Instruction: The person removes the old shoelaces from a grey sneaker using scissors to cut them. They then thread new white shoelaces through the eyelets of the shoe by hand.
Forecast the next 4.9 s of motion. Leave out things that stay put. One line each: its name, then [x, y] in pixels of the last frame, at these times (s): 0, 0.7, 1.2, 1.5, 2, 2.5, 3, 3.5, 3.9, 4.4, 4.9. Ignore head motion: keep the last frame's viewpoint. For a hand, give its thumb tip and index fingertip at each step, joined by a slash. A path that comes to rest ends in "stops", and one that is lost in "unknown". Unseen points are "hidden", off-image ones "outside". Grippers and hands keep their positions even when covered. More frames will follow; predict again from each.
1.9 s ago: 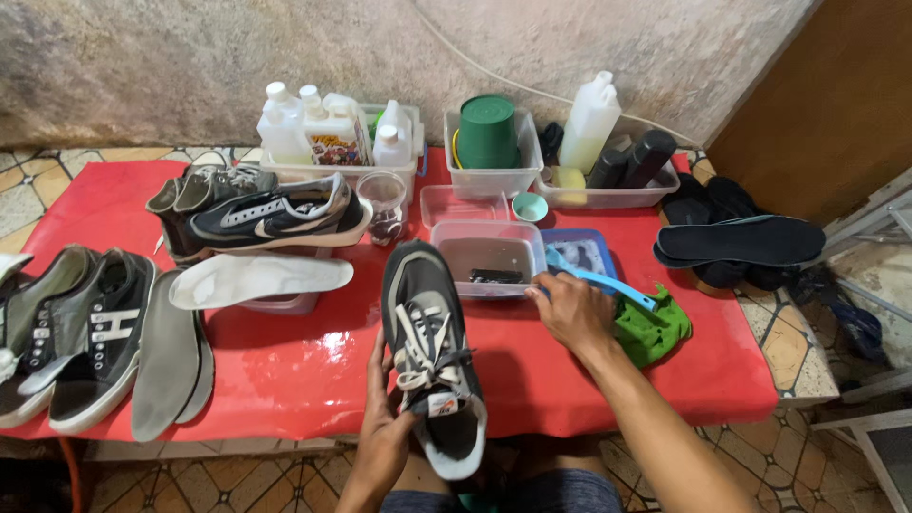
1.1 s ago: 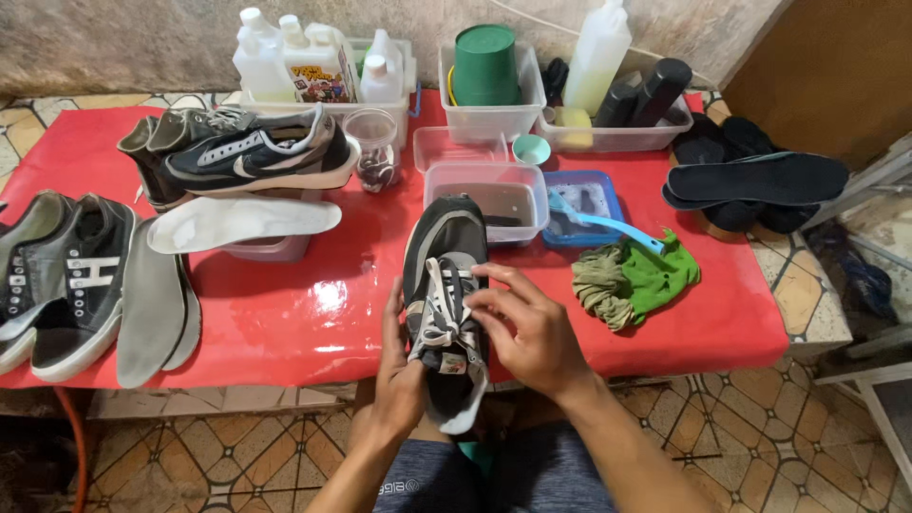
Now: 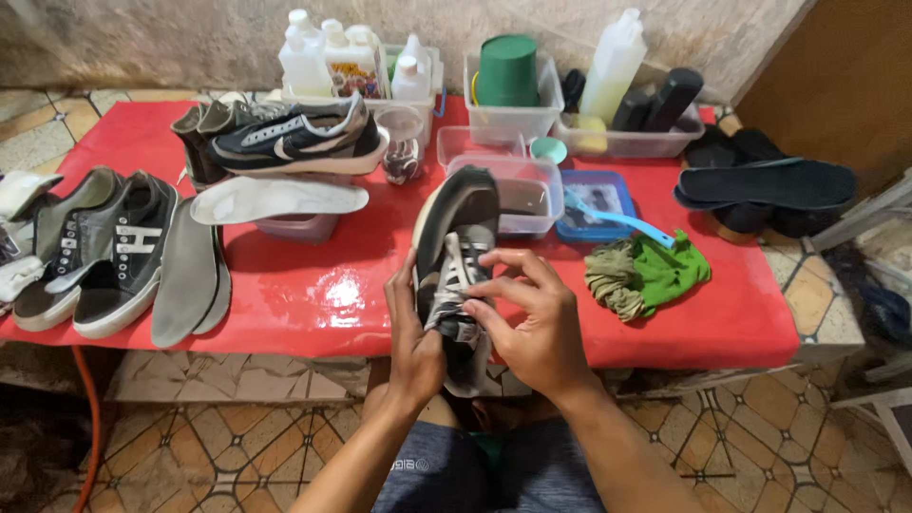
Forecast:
grey and black sneaker with white swoosh: [457, 271] [431, 262] [437, 260] [445, 267] [424, 266] [434, 268] [463, 272] [435, 284] [424, 300] [380, 253] [349, 256]
white shoelace: [455, 285] [452, 295] [450, 285] [454, 294] [438, 295] [447, 293] [467, 286] [451, 298] [438, 313] [411, 289] [390, 292]
black shoelace: hidden [475, 316] hidden hidden hidden hidden hidden hidden hidden [443, 358] [451, 356]
left hand: [439, 332]/[414, 248] [438, 302]/[371, 250] [453, 301]/[384, 246] [450, 297]/[388, 246] [446, 299]/[378, 253] [465, 309]/[386, 259] [422, 302]/[389, 235] [387, 256]/[397, 231] [356, 240]/[425, 239] [291, 239]/[327, 191] [247, 252]/[296, 202]
right hand: [466, 300]/[468, 294] [538, 298]/[538, 288] [468, 316]/[478, 311] [485, 364]/[474, 353] [475, 352]/[459, 329] [458, 351]/[460, 319] [471, 327]/[472, 318] [472, 342]/[474, 346] [468, 349]/[476, 350] [473, 426]/[460, 377] [494, 477]/[462, 400]

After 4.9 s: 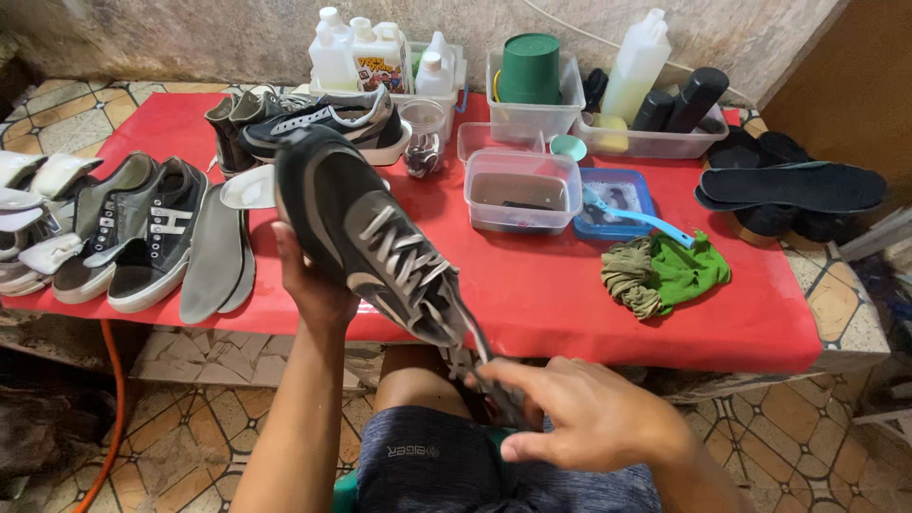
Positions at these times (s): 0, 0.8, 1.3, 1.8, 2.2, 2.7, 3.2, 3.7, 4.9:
grey and black sneaker with white swoosh: [372, 238] [409, 248] [437, 278] [469, 302] [483, 304] [495, 285] [494, 294] [506, 279] [505, 290]
white shoelace: [413, 265] [446, 269] [474, 292] [479, 288] [488, 285] [509, 273] [495, 270] [508, 272] [497, 273]
black shoelace: [467, 335] [479, 309] [479, 309] hidden hidden hidden hidden hidden hidden
left hand: [277, 228]/[323, 183] [318, 223]/[367, 189] [366, 222]/[413, 208] [431, 233]/[454, 242] [509, 327]/[478, 262] [445, 312]/[453, 284] [437, 235]/[436, 188] [506, 321]/[476, 302] [491, 318]/[488, 290]
right hand: [505, 456]/[476, 381] [537, 342]/[522, 305] [507, 323]/[509, 327] [496, 314]/[499, 318] [512, 294]/[510, 293] [517, 289]/[516, 284] [515, 286]/[514, 286] [515, 284]/[516, 281] [499, 297]/[498, 291]

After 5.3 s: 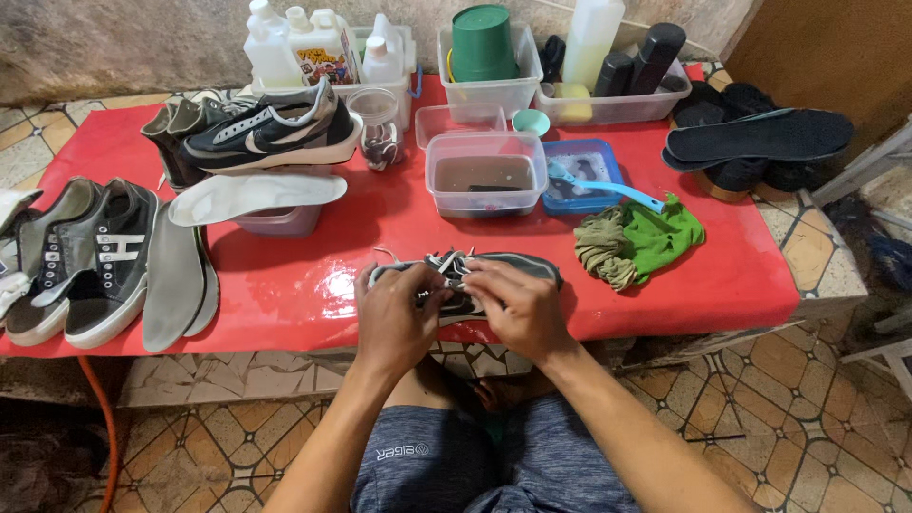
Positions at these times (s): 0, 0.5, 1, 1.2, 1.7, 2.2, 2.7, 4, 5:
grey and black sneaker with white swoosh: [460, 288] [454, 290] [445, 290] [441, 284] [442, 286] [442, 287] [441, 289] [444, 284] [446, 299]
left hand: [443, 297]/[441, 287] [444, 302]/[442, 293] [422, 285]/[419, 277] [428, 292]/[427, 281] [431, 293]/[426, 284] [428, 292]/[426, 283] [419, 286]/[417, 277] [419, 284]/[417, 275] [419, 270]/[424, 254]
right hand: [464, 282]/[458, 283] [464, 305]/[458, 280] [477, 281]/[477, 277] [467, 295]/[461, 261] [473, 285]/[478, 285] [471, 292]/[467, 249] [466, 290]/[464, 286] [426, 368]/[439, 362] [444, 275]/[441, 266]

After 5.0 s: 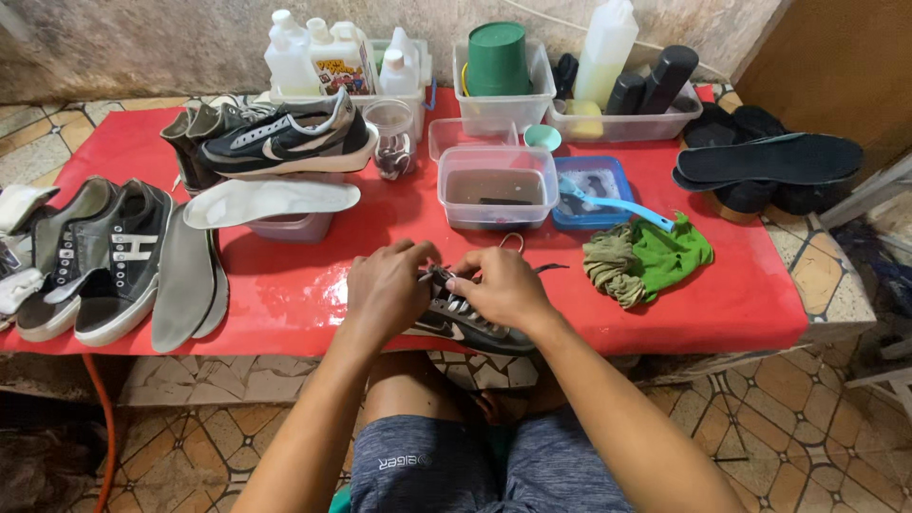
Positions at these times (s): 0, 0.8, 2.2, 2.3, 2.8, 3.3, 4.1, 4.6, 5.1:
white shoelace: [453, 292] [433, 296] [466, 297] [467, 291] [464, 298] [474, 292] [471, 304] [481, 288] [479, 315]
left hand: [430, 280]/[435, 265] [374, 326]/[379, 344] [439, 291]/[443, 285] [439, 291]/[440, 284] [436, 287]/[437, 281] [436, 288]/[436, 282] [439, 293]/[435, 287] [440, 296]/[439, 291] [446, 323]/[449, 292]
right hand: [455, 287]/[453, 277] [466, 270]/[465, 266] [468, 270]/[466, 269] [472, 264]/[470, 265] [457, 278]/[457, 275] [467, 248]/[454, 221] [452, 279]/[442, 274] [489, 227]/[493, 237] [463, 288]/[452, 283]

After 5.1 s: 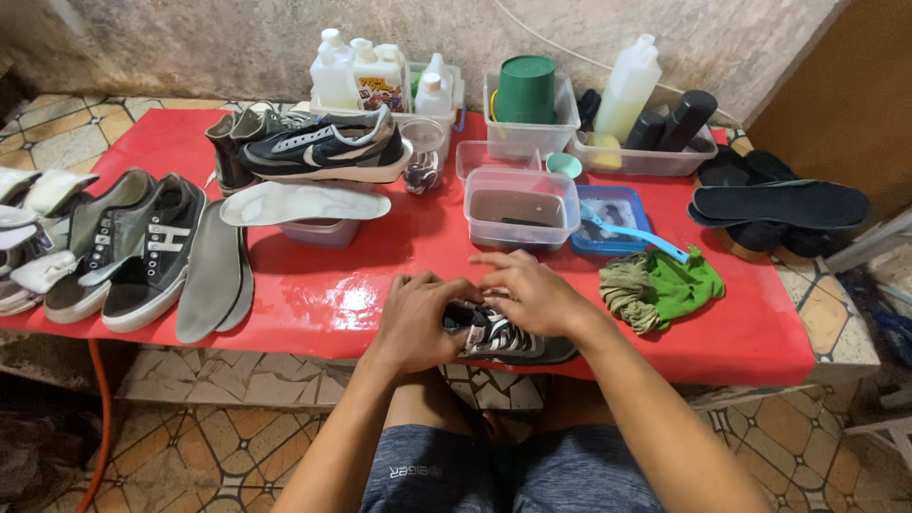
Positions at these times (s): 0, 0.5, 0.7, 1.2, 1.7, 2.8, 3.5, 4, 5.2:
grey and black sneaker with white swoosh: [484, 332] [482, 323] [485, 325] [482, 323] [485, 328] [481, 320] [475, 314] stops
white shoelace: [502, 329] [495, 307] [491, 311] [492, 313] [505, 321] [522, 292] [488, 301] [501, 302] [466, 279]
black shoelace: hidden hidden hidden hidden hidden [504, 289] [504, 289] [509, 293] [422, 263]
left hand: [470, 335]/[475, 305] [461, 310]/[466, 292] [463, 312]/[466, 297] [463, 312]/[469, 294] [463, 311]/[470, 299] [451, 297]/[462, 284] [470, 269]/[469, 261] [470, 255]/[483, 230] [312, 213]/[342, 173]
right hand: [488, 302]/[477, 297] [486, 275]/[486, 273] [481, 274]/[480, 274] [484, 277]/[477, 274] [486, 291]/[482, 289] [586, 207]/[583, 205] [510, 306]/[508, 300] [529, 350]/[531, 347] [519, 334]/[525, 285]

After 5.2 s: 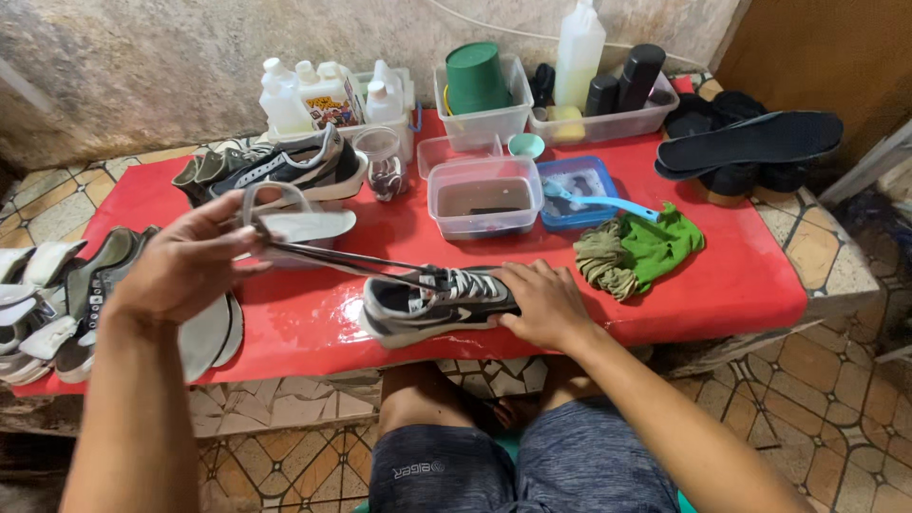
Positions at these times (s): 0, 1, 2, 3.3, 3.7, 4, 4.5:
grey and black sneaker with white swoosh: [446, 304] [467, 291] [456, 326] [439, 317] [442, 318] [445, 319] [449, 328]
white shoelace: [420, 276] [472, 281] [455, 321] [449, 309] [451, 308] [451, 308] [452, 320]
black shoelace: [368, 269] [331, 315] stops
left hand: [251, 242]/[275, 198] [446, 306]/[436, 292] [430, 299]/[430, 292] [437, 310]/[437, 303] [430, 310]/[431, 301] [440, 311]/[440, 304] [417, 300]/[417, 301]
right hand: [494, 319]/[493, 270] [497, 318]/[498, 269] [466, 313]/[452, 286] [449, 312]/[452, 310] [447, 310]/[453, 307] [449, 315]/[460, 313] [448, 306]/[454, 305]

